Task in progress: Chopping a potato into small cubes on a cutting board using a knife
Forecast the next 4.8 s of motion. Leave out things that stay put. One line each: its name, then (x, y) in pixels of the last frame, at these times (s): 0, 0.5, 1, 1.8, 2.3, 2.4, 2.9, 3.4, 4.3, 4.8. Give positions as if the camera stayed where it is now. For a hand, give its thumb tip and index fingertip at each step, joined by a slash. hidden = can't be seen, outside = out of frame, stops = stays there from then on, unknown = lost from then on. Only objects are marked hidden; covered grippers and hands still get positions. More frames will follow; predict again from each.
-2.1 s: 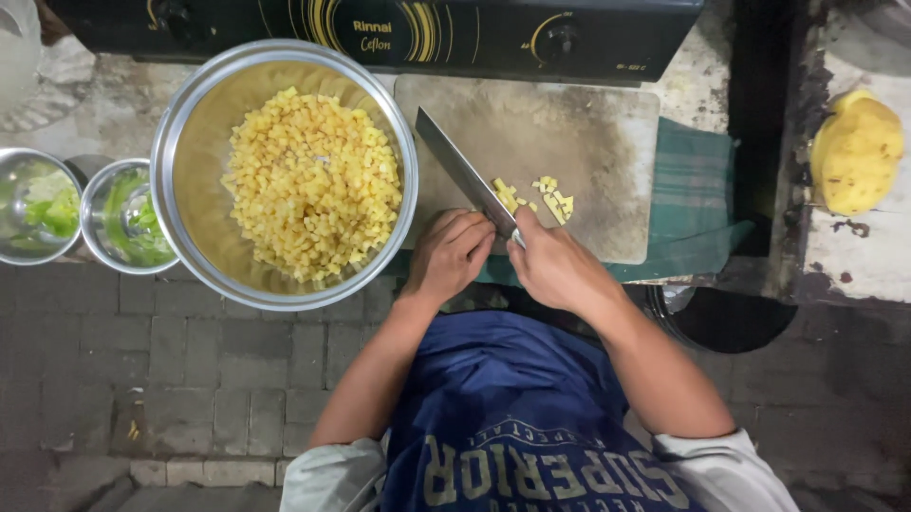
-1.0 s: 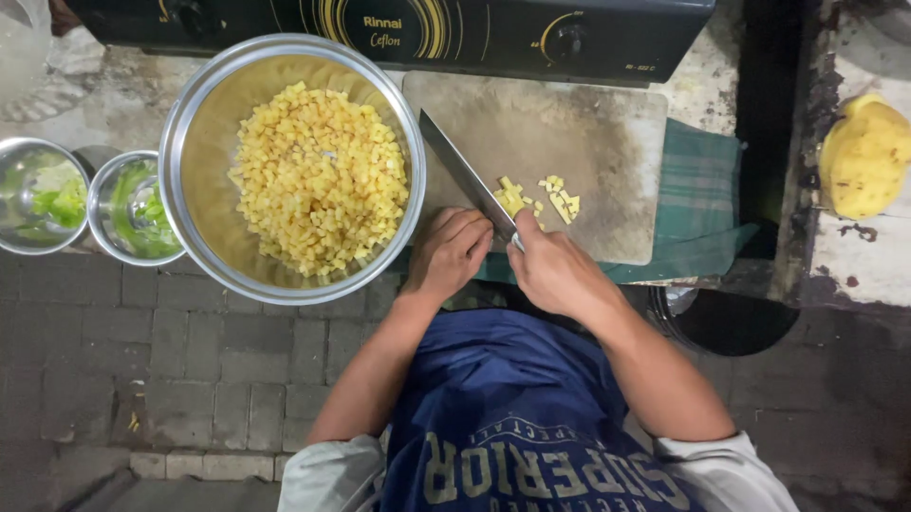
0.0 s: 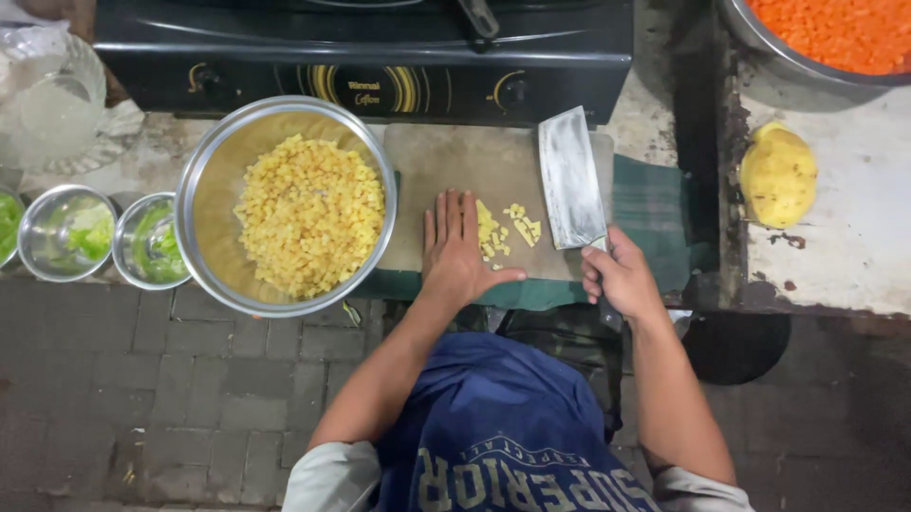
steel cleaver: (574, 189) (566, 202) (553, 205) (534, 211) (511, 208) (508, 204) (400, 192) (370, 179) (316, 197) (323, 235)
bunch of diced potato cubes: (505, 230) (524, 225) (524, 222) (515, 222) (497, 217) (496, 214) hidden hidden hidden hidden
left hand: (528, 282)/(468, 194) (547, 242)/(516, 184) (524, 231)/(525, 208) (536, 222)/(511, 182) (518, 212)/(500, 178) (515, 212)/(500, 180) (374, 159)/(356, 125) (278, 177)/(279, 165) (304, 228)/(212, 161) (201, 169)/(302, 120)
right hand: (584, 250)/(591, 249) (572, 255)/(569, 255) (555, 261)/(555, 259) (531, 268)/(528, 266) (486, 281)/(490, 270) (484, 282)/(487, 268) (404, 304)/(418, 289) (424, 260)/(419, 248) (391, 269)/(375, 232) (383, 293)/(366, 263)

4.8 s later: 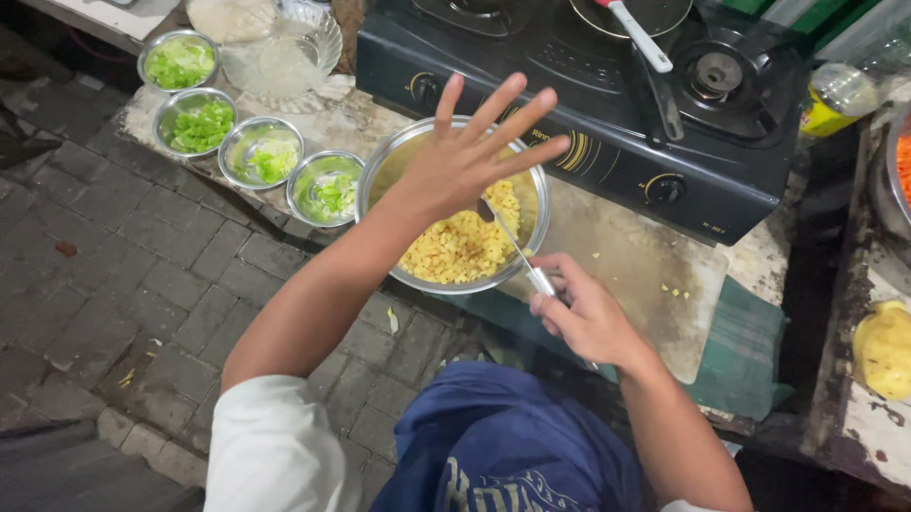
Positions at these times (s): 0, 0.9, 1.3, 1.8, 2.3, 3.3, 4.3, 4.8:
steel cleaver: (505, 232) (517, 236) (507, 234) (684, 297) (717, 353) (593, 268) (707, 320) (714, 338)
left hand: (450, 144)/(568, 139) (537, 252)/(532, 183) (537, 301)/(559, 228) (503, 229)/(483, 176) (633, 297)/(614, 247) (616, 220)/(586, 166) (542, 273)/(546, 275) (540, 317)/(551, 318)
right hand: (536, 298)/(528, 268) (549, 305)/(564, 290) (549, 309)/(564, 306) (694, 386)/(728, 368) (720, 422)/(726, 400) (577, 353)/(591, 337) (693, 407)/(709, 385) (694, 418)/(709, 395)

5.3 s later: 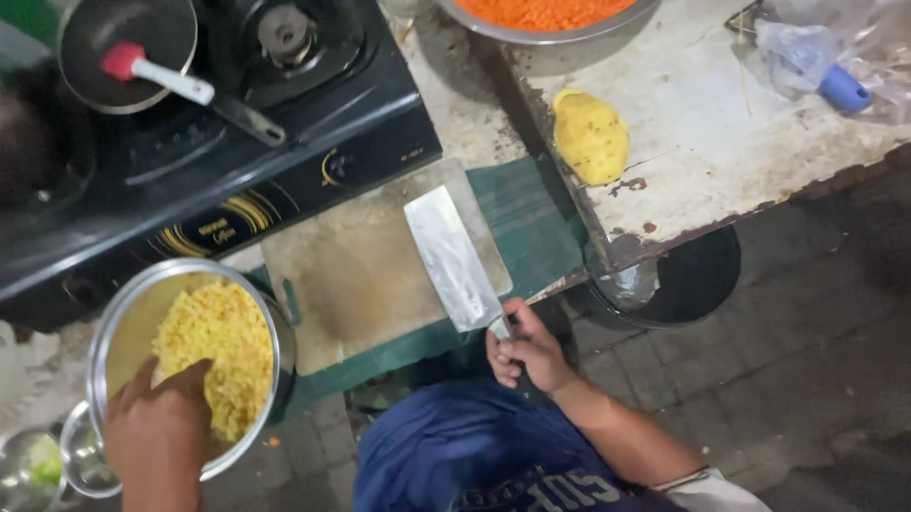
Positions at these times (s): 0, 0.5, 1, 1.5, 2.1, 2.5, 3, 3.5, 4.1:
steel cleaver: (457, 267) (444, 312) (442, 327) (457, 318) (457, 269) (455, 266) (451, 269) (451, 273) (457, 288)
peeled potato chunk with brown spots: (591, 137) (591, 137) (606, 142) (500, 196) (387, 289) (382, 290) (379, 291) (372, 295) (464, 204)
left hand: (190, 398)/(207, 364) (586, 250)/(599, 144) (620, 184)/(626, 113) (522, 249)/(529, 155) (410, 325)/(385, 265) (402, 322)/(375, 267) (395, 319)/(368, 270) (383, 328)/(361, 273) (474, 235)/(451, 178)
right hand: (498, 348)/(501, 324) (477, 365)/(477, 338) (487, 376)/(475, 349) (494, 368)/(488, 341) (498, 342)/(497, 316) (497, 345)/(494, 310) (496, 346)/(491, 314) stops

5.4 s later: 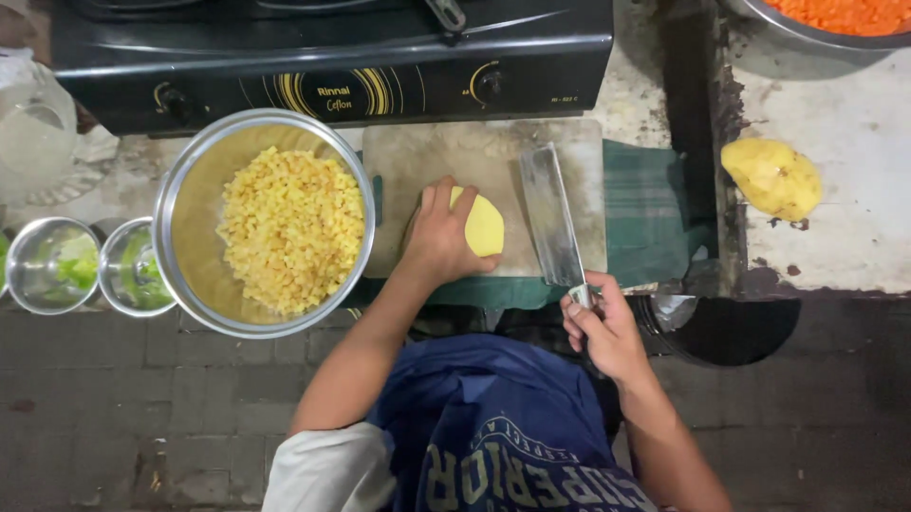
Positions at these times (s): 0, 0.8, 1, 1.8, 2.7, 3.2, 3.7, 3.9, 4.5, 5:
steel cleaver: (552, 223) (532, 219) (545, 222) (541, 233) (532, 256) (512, 235) (506, 237) (497, 227) (498, 232) (488, 223)
stack of potato slices: (475, 223) (478, 236) (493, 225) (479, 230) (477, 246) (471, 231) (469, 225) stops
left hand: (497, 264)/(476, 190) (479, 272)/(490, 215) (485, 252)/(487, 215) (450, 235)/(471, 213) (489, 282)/(485, 213) (501, 261)/(489, 228) (495, 249)/(487, 225) stops
right hand: (573, 310)/(577, 278) (562, 301)/(565, 269) (572, 304)/(574, 276) (573, 313)/(572, 288) (576, 323)/(563, 305) (553, 300)/(547, 276) (549, 302)/(546, 291) (537, 290)/(540, 287) (538, 295)/(543, 295) (530, 285)/(538, 285)

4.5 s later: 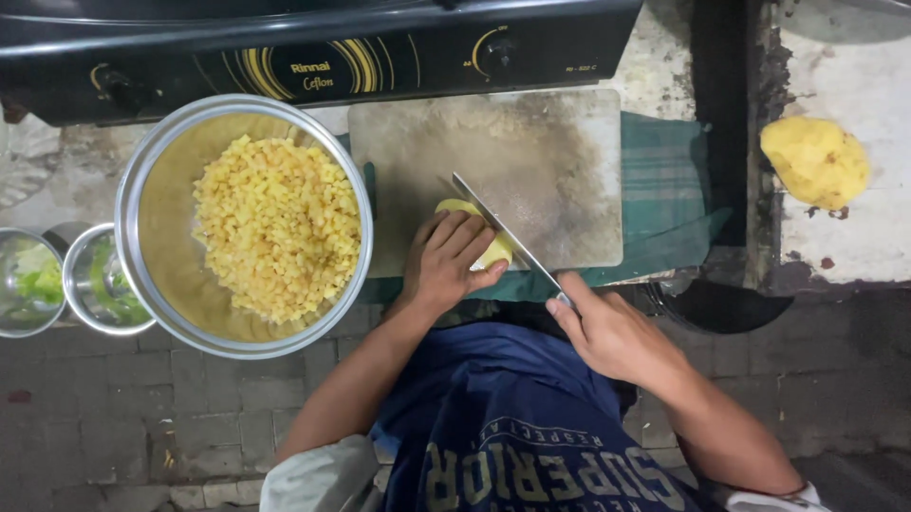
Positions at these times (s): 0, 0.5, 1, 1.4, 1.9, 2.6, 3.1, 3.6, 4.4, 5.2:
steel cleaver: (510, 235) (496, 221) (499, 212) (501, 234) (473, 206) (492, 224) (476, 211) (477, 214) (469, 205) (471, 222)
left hand: (509, 260)/(493, 234) (508, 253)/(494, 226) (504, 263)/(486, 238) (504, 255)/(488, 234) (506, 258)/(488, 234) (506, 269)/(483, 239) (503, 268)/(483, 234) (498, 281)/(480, 245) stops
right hand: (557, 307)/(560, 302) (546, 292)/(553, 288) (545, 289)/(554, 287) (555, 306)/(558, 299) (521, 273)/(529, 270) (544, 295)/(555, 296) (525, 275)/(534, 276) (526, 283)/(538, 282) (519, 273)/(529, 268) (523, 295)/(534, 290)

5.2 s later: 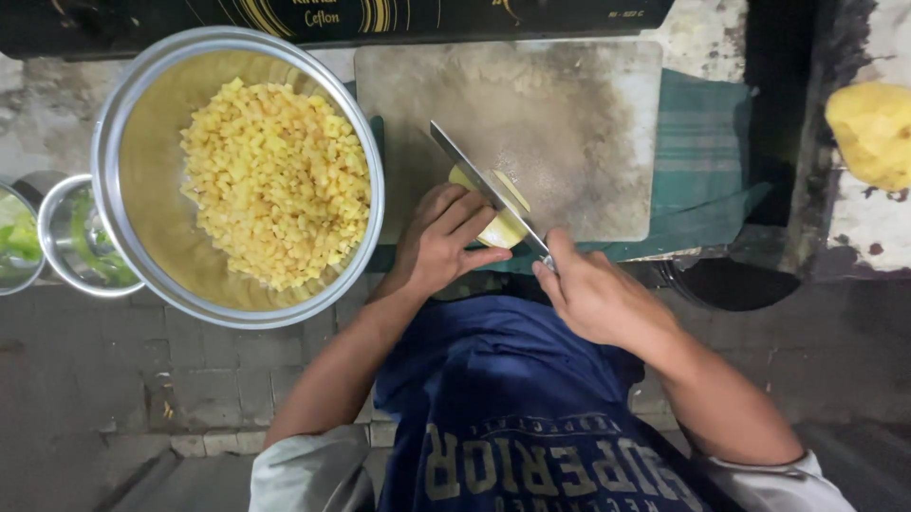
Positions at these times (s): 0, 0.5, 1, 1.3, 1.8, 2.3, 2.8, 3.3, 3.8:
steel cleaver: (491, 191) (490, 174) (491, 185) (489, 196) (481, 186) (483, 182) (485, 193) (488, 195) (529, 161)
left hand: (513, 252)/(497, 214) (511, 258)/(494, 218) (504, 255)/(492, 226) (504, 247)/(490, 221) (505, 238)/(490, 212) (501, 253)/(486, 230) (500, 242)/(487, 221) (496, 231)/(485, 211) (490, 240)/(491, 206)
right hand: (545, 272)/(556, 267) (537, 241)/(545, 229) (542, 264)/(555, 256) (545, 279)/(557, 272) (535, 259)/(547, 255) (542, 263)/(553, 255) (542, 271)/(553, 261) (538, 269)/(550, 257) (575, 246)/(581, 246)

